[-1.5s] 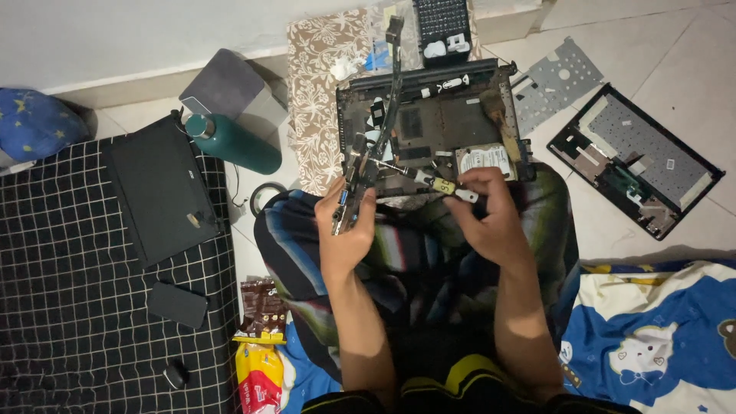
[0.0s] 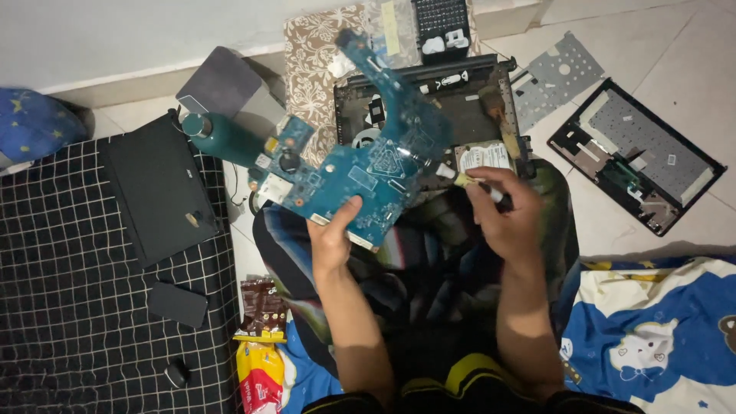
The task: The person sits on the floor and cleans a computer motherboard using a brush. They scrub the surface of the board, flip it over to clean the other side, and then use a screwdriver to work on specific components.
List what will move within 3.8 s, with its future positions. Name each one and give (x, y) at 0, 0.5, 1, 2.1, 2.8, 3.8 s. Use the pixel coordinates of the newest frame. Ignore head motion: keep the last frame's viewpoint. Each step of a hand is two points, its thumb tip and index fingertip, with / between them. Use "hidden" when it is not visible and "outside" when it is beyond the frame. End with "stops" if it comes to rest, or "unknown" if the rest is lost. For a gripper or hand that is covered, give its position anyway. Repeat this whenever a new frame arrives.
blue laptop motherboard: (362, 167) (363, 170) (366, 171) (361, 171) (337, 154) (440, 191)
screwdriver with yellow label: (461, 179) (458, 188) (459, 186) (475, 184) (519, 150) (530, 156)
left hand: (359, 199)/(347, 193) (346, 209)/(334, 190) (351, 212)/(339, 187) (355, 210)/(335, 188) (321, 174)/(310, 174) (375, 168)/(391, 174)
right hand: (469, 185)/(469, 173) (466, 193)/(467, 182) (469, 190)/(470, 180) (482, 190)/(488, 185) (536, 158)/(534, 154) (508, 171)/(537, 149)

